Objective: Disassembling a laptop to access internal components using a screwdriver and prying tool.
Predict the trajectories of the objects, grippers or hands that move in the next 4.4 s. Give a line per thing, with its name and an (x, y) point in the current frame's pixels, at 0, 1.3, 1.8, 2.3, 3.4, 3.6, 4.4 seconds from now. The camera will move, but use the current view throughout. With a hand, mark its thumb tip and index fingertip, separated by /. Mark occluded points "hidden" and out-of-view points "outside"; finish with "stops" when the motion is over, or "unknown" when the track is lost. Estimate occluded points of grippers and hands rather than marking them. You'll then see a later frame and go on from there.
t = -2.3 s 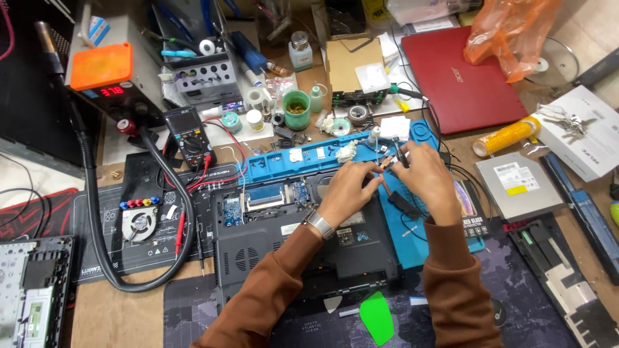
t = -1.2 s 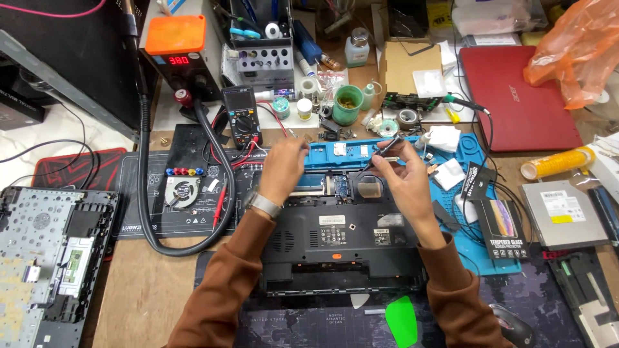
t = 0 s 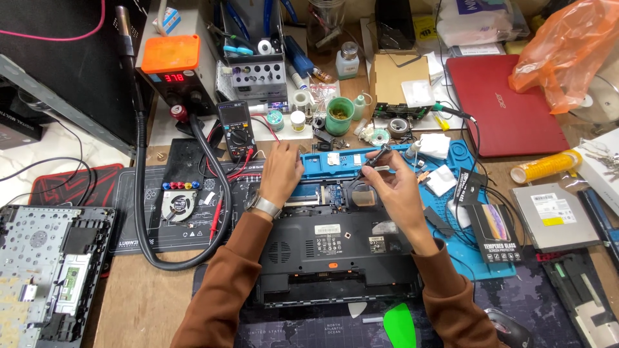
precision screwdriver: (374, 159) (383, 159) (379, 158) (331, 169) (245, 195) (245, 195) (250, 202)
left hand: (297, 163)/(298, 161) (347, 177)/(345, 169) (344, 173)/(341, 156) (251, 184)/(258, 178) (241, 219)/(250, 212) stops
right hand: (365, 168)/(367, 155) (375, 162)/(378, 150) (371, 164)/(380, 143) (323, 179)/(347, 150) (249, 207)/(244, 189) (250, 207)/(245, 189) (246, 208)/(251, 201)

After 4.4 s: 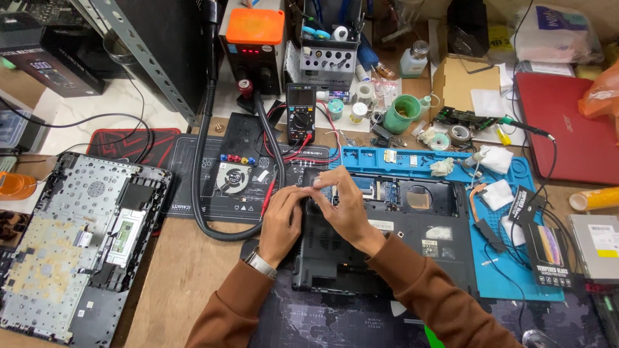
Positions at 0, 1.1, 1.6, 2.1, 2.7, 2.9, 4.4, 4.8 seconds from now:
precision screwdriver: (315, 186) (312, 188) (314, 190) (310, 193) (309, 190) (313, 191) (409, 341) (411, 344)
left hand: (297, 202)/(309, 195) (297, 201)/(309, 195) (298, 201)/(309, 196) (298, 200)/(309, 196) (299, 201)/(308, 195) (299, 202)/(308, 196) (378, 176)/(378, 169) (375, 171)/(382, 144)
right hand: (309, 190)/(317, 185) (311, 191)/(313, 187) (312, 192)/(315, 188) (309, 196)/(316, 191) (310, 194)/(308, 190) (308, 195)/(313, 191) (373, 327)/(355, 311) (380, 309)/(365, 306)

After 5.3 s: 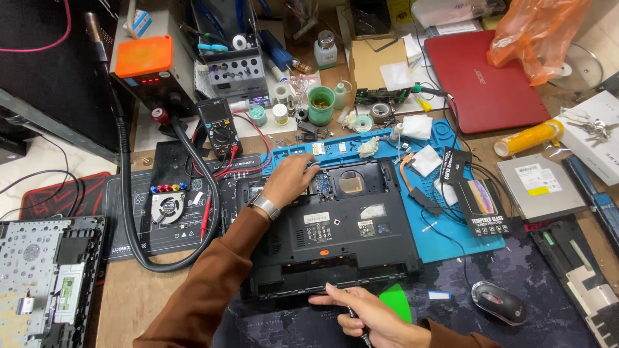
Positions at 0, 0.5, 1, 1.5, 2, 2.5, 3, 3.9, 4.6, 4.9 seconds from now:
precision screwdriver: (360, 326) (359, 328) (377, 290) (392, 214) (383, 201) (381, 200) (374, 173) (307, 153) (301, 163) (301, 164)
black laptop base with exposed motherboard: (325, 227) (324, 224) (312, 239) (327, 248) (333, 252) (333, 252) (330, 252) stops
left hand: (319, 167)/(316, 165) (320, 166)/(313, 165) (272, 187)/(270, 189) (260, 258)/(256, 270) (274, 277)/(279, 294) (278, 277)/(277, 302) (276, 279)/(263, 313) (276, 156)/(277, 156) (266, 153)/(276, 157) (269, 154)/(279, 156)
right hand: (326, 284)/(314, 305) (327, 283)/(330, 305) (351, 285)/(359, 298) (372, 217)/(388, 226) (365, 206)/(382, 215) (365, 208)/(380, 216) (364, 178)/(370, 189) (306, 162)/(297, 149) (301, 170)/(296, 158) (299, 172)/(295, 161)

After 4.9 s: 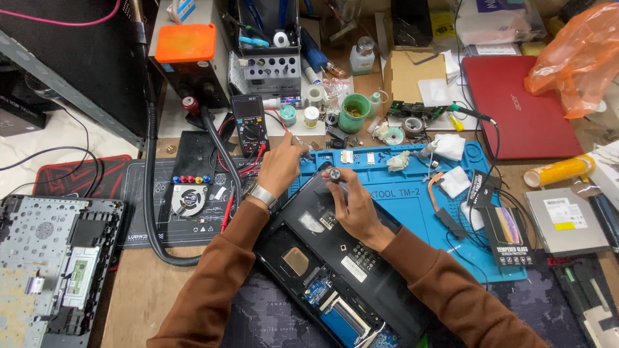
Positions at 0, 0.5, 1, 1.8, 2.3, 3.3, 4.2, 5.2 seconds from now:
precision screwdriver: (333, 175) (331, 175) (333, 175) (347, 174) stops
left hand: (295, 158)/(306, 162) (304, 161)/(305, 159) (301, 162)/(305, 155) (319, 173)/(325, 169) (319, 174)/(329, 168) (323, 175)/(329, 171) (329, 178)/(335, 166) (322, 188)/(323, 165)
right hand: (330, 183)/(327, 171) (330, 184)/(327, 170) (329, 184)/(328, 170) (339, 176)/(343, 167) stops

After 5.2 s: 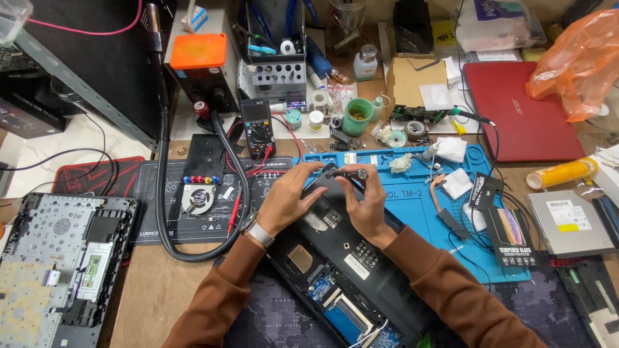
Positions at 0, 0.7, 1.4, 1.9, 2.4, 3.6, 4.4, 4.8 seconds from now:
precision screwdriver: (350, 175) (291, 203) (246, 230) (249, 225) (242, 230) (244, 232) stops
left hand: (326, 187)/(327, 165) (244, 224)/(259, 212) (240, 244)/(251, 225) (241, 242)/(250, 219) (242, 247)/(249, 223) (240, 250)/(252, 221) (240, 246)/(251, 221) (241, 244)/(252, 224)
right hand: (342, 176)/(348, 168) (291, 211)/(301, 184) (247, 240)/(245, 225) (248, 234)/(248, 224) (250, 235)/(239, 229) (251, 239)/(245, 234) stops

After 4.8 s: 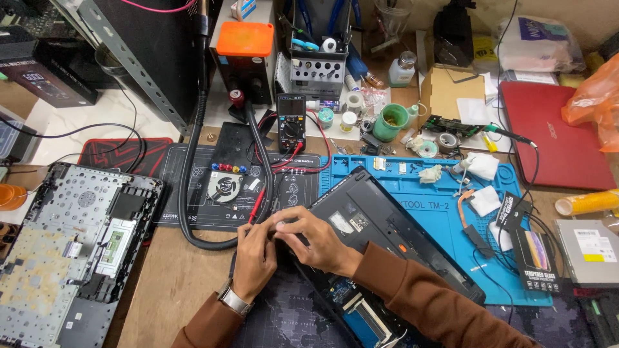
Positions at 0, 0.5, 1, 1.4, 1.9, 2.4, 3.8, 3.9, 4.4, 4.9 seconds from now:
precision screwdriver: (279, 228) (280, 231) (268, 227) (268, 231) (376, 185) (389, 178) (407, 178) (407, 179) (402, 181) (402, 182)
left hand: (266, 238)/(280, 219) (265, 239)/(280, 215) (269, 236)/(278, 232) (265, 237)/(279, 225) (304, 191)/(310, 183) (337, 164)/(341, 159) (354, 167)/(353, 166) (358, 175)/(358, 175) (356, 175)/(359, 182) (357, 175)/(360, 183)
right hand: (280, 235)/(280, 229) (277, 239)/(281, 232) (273, 240)/(267, 228) (271, 243)/(268, 230) (368, 192)/(373, 180) (380, 185)/(386, 174) (399, 181)/(407, 173) (401, 180)/(408, 171) (394, 184)/(403, 177) (395, 184)/(403, 177)

